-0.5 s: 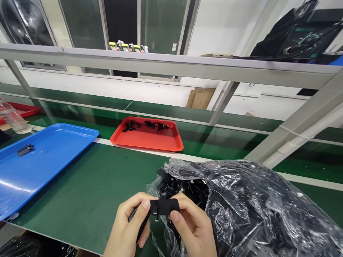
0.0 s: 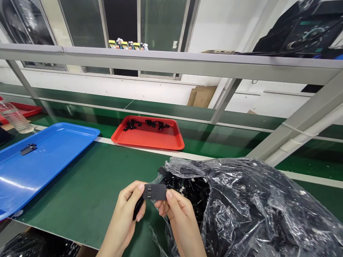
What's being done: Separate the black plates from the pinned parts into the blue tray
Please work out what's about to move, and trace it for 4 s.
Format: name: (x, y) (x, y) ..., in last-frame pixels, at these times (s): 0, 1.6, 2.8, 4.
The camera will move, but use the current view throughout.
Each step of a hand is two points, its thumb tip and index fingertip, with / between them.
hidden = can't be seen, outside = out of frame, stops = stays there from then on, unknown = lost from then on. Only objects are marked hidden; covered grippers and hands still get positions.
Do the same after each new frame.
black plate with metal pins: (155, 192) (142, 194) (148, 239) (180, 127)
black plate with metal pins: (138, 208) (138, 205) (137, 251) (165, 130)
left hand: (146, 180)/(150, 192) (134, 180)/(147, 173) (133, 215)/(134, 191) (170, 143)/(161, 119)
right hand: (166, 188)/(156, 205) (147, 205)/(144, 187) (145, 242)/(141, 230) (184, 136)/(184, 124)

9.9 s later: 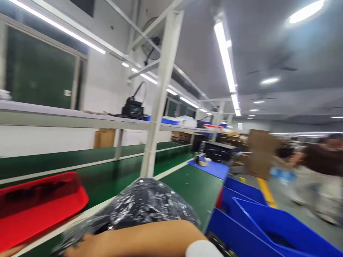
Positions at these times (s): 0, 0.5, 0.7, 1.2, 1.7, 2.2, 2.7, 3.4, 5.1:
handful of black plates: hidden hidden hidden (47, 248) (57, 241) (52, 242) (26, 243) (18, 243) outside
black plate with metal pins: hidden hidden hidden hidden hidden (77, 198) (82, 205) (83, 205) hidden

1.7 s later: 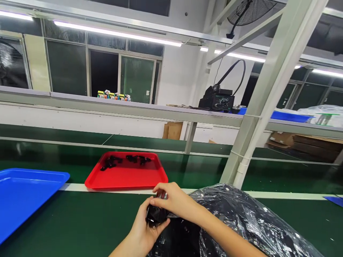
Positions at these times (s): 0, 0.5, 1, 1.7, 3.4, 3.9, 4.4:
handful of black plates: (156, 213) (154, 212) (141, 202) (138, 199) (116, 206) outside outside
black plate with metal pins: hidden (171, 188) (179, 197) (179, 198) outside stops
left hand: (153, 197)/(156, 198) (151, 199)/(153, 197) (141, 193)/(143, 188) (138, 191)/(140, 187) (110, 195)/(119, 195) outside outside
right hand: (152, 201)/(152, 196) (176, 193)/(178, 186) (189, 203)/(201, 192) (192, 204)/(201, 194) unknown

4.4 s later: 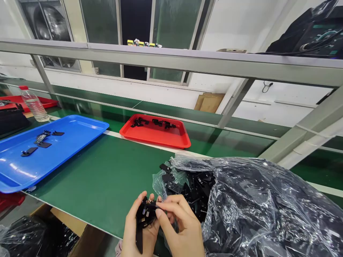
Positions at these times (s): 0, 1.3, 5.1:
handful of black plates: (144, 218) (140, 224) hidden
black plate with metal pins: (152, 209) (159, 199) (69, 138)
left hand: (149, 203)/(144, 194) (144, 203)/(145, 191) (71, 141)/(57, 138)
right hand: (160, 208)/(155, 208) (170, 195)/(166, 188) unknown

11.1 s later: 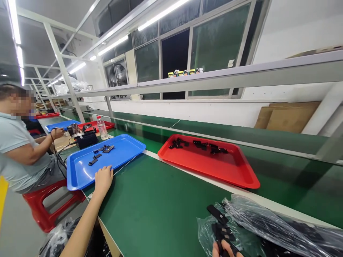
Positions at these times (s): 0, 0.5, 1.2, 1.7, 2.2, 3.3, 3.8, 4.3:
black plate with metal pins: hidden outside outside outside (195, 245) (109, 163) hidden hidden
left hand: (115, 168)/(113, 166) outside/(198, 235) outside outside (190, 256)/(189, 232) (139, 176)/(133, 161) outside (189, 254)/(194, 239)

